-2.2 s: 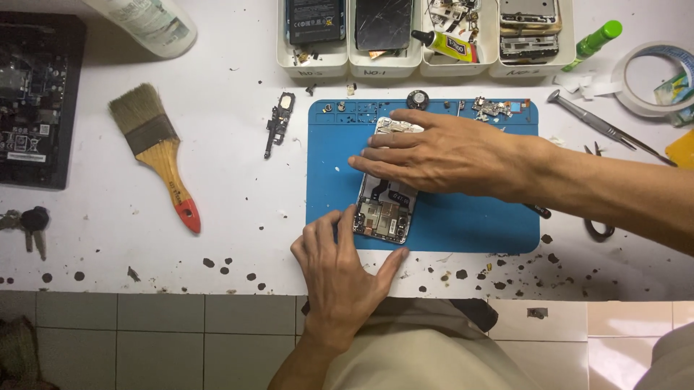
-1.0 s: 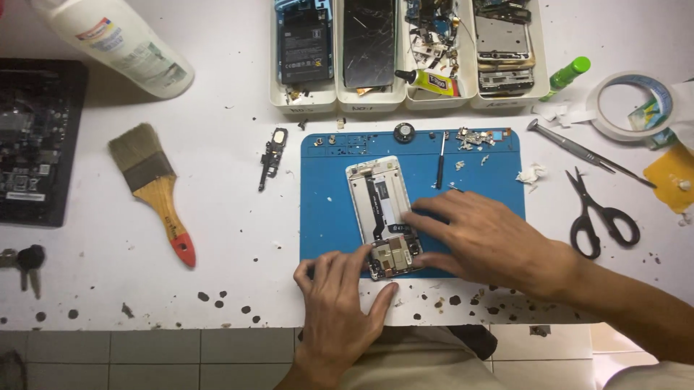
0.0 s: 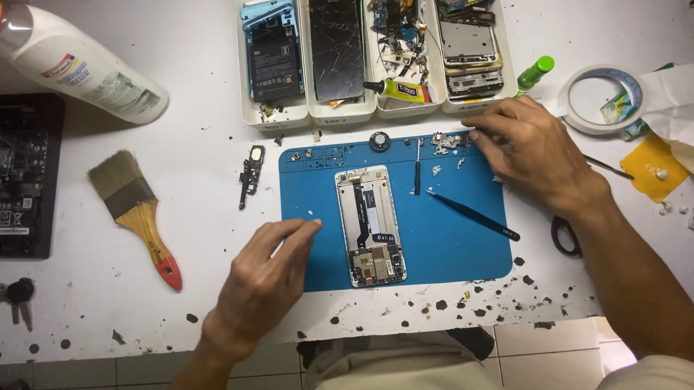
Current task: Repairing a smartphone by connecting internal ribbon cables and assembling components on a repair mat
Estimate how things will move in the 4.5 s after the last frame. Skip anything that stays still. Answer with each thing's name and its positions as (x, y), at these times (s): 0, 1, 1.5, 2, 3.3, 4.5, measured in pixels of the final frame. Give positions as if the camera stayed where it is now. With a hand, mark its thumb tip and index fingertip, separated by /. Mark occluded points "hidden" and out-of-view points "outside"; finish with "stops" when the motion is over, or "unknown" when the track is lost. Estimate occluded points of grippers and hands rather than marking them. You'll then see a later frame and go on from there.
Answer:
small circuit board: (450, 140) (483, 101) (442, 139) (394, 150) (351, 177) (363, 154)
left hand: (312, 246)/(317, 222) (340, 196)/(348, 162) (341, 197)/(335, 176) (333, 189)/(326, 186) (325, 186)/(327, 186) (325, 187)/(327, 187)
right hand: (473, 140)/(468, 120) (491, 118)/(491, 93) (453, 153)/(448, 135) (410, 161)/(401, 143) (363, 174)/(355, 173) (375, 156)/(363, 129)

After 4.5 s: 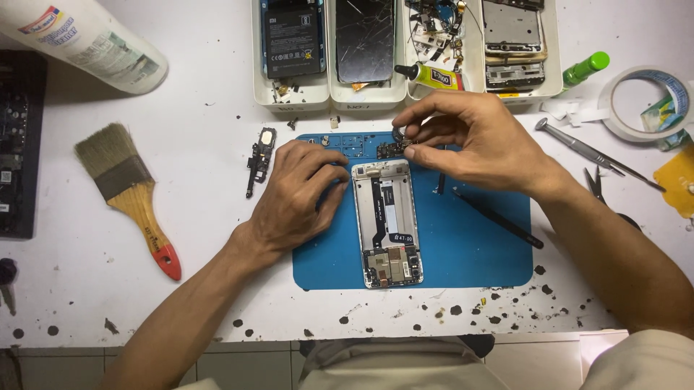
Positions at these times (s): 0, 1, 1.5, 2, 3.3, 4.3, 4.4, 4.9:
small circuit board: (391, 148) (381, 161) (377, 162) (398, 165) (393, 154) (361, 173) (360, 173) (370, 171)
right hand: (407, 153)/(396, 121) (395, 164)/(386, 139) (387, 162)/(373, 148) (394, 160)/(392, 154) (394, 166)/(386, 146) (380, 179)/(376, 168) (377, 180)/(369, 164) (382, 175)/(366, 159)

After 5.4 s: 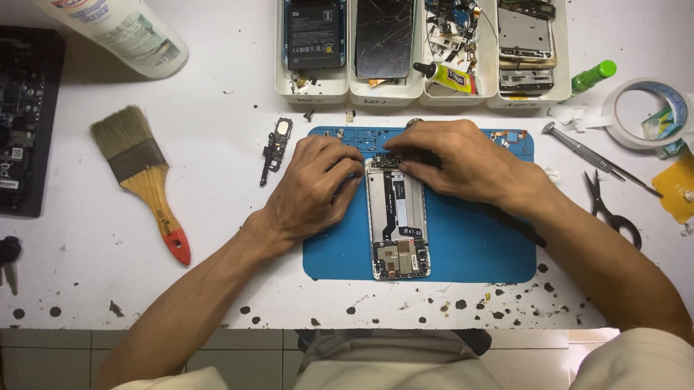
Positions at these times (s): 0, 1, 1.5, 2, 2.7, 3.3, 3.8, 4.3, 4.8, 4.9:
left hand: (356, 175)/(359, 176) (356, 175)/(360, 175) (357, 173)/(363, 173) (370, 176)/(373, 163) (379, 187)/(379, 167) stops
right hand: (400, 162)/(385, 147) (398, 164)/(382, 158) (399, 171)/(389, 171) (418, 161)/(393, 142) (416, 169)/(397, 157) (418, 171)/(402, 162) (417, 178)/(403, 162) (408, 167)/(406, 159) (441, 167)/(434, 140) (465, 191)/(466, 176)

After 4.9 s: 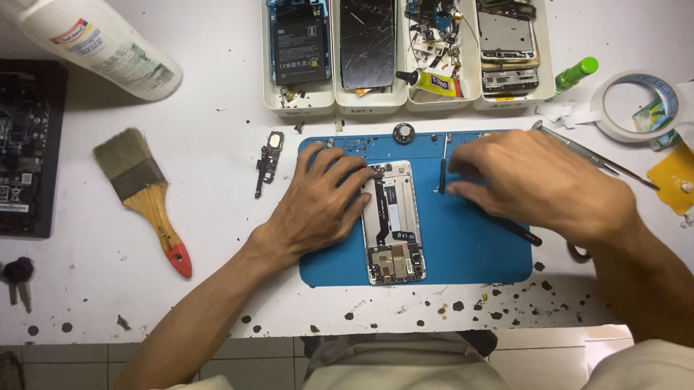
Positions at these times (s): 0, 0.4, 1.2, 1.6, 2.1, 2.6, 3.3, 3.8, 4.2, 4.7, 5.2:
black tweezers: (507, 224) (481, 207) (432, 127) (429, 130) (420, 149) (428, 132) (414, 149) (423, 133) (408, 137) (403, 147) (412, 135)
left hand: (370, 195)/(371, 172) (370, 194)/(381, 169) (368, 192)/(383, 168) (367, 192)/(383, 167) (370, 190)/(383, 166) (368, 192)/(374, 175) (369, 191)/(369, 179) (367, 196)/(368, 181) (367, 196)/(367, 182) (359, 193)/(367, 180) (354, 196)/(366, 176)
right hand: (453, 194)/(454, 178) (487, 226)/(494, 217) (413, 147)/(430, 120) (407, 154)/(425, 130) (402, 166)/(413, 154) (406, 149)/(414, 131) (399, 157)/(405, 148) (403, 147)/(411, 132) (390, 151)/(398, 137) (385, 158)/(390, 147) (417, 171)/(408, 122)

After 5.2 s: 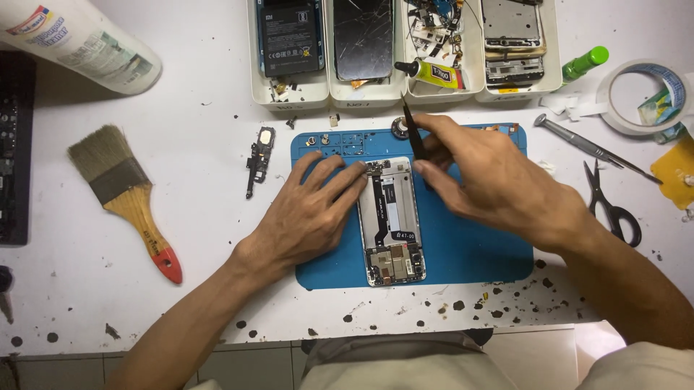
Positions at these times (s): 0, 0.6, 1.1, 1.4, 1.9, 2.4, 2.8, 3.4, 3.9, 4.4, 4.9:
opened white smartphone: (391, 221) (390, 220) (389, 221) (390, 223) (390, 222) (387, 228) (386, 229) (395, 226) (418, 196) (425, 194) (423, 201)
small circuit board: (375, 168) (376, 166) (374, 166) (374, 168) (374, 168) (375, 173) (371, 174) (390, 186) hidden hidden hidden
black tweezers: (414, 135) (482, 202) (474, 214) (483, 237) stops
left hand: (352, 197)/(364, 176) (351, 195)/(364, 177) (349, 194)/(363, 176) (349, 195)/(364, 176) (351, 194)/(364, 176) (351, 196)/(365, 184) (362, 201)/(364, 189) (371, 197)/(384, 175) (394, 183)/(422, 168) (413, 195)/(444, 175) (410, 194)/(442, 185)
right hand: (418, 172)/(409, 120) (486, 234)/(488, 194) (474, 243)/(481, 212) (433, 199)/(432, 167) (401, 186)/(405, 162) (398, 189)/(415, 161) (402, 188)/(399, 167) (417, 196)/(413, 166) (434, 180)/(419, 164) (431, 175)/(425, 167) (431, 189)/(423, 180)

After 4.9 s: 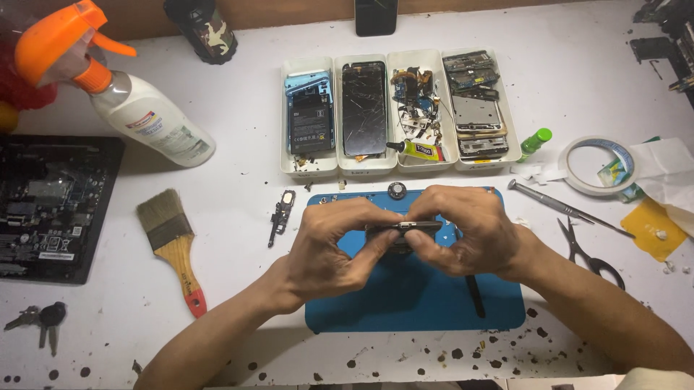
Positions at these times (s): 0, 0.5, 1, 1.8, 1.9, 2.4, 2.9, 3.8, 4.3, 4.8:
opened white smartphone: (401, 237) (399, 239) (393, 239) (397, 238) (398, 237) (393, 242) (398, 258) (398, 253) (391, 246) (390, 246)
left hand: (391, 231)/(411, 223) (377, 245)/(405, 209) (366, 238)/(400, 221) (370, 229)/(398, 217) (370, 227)/(398, 216) (365, 213)/(393, 195) (365, 211)/(397, 195) (377, 222)/(398, 209) (371, 218)/(393, 209) (373, 218)/(391, 209)
right hand: (408, 229)/(402, 223) (403, 228)/(406, 227) (406, 227)/(403, 225) (406, 227)/(402, 220) (407, 223)/(401, 222) (408, 207)/(403, 201) (408, 213)/(402, 211) (402, 218)/(399, 214) (406, 212)/(397, 212) (406, 213)/(397, 213)

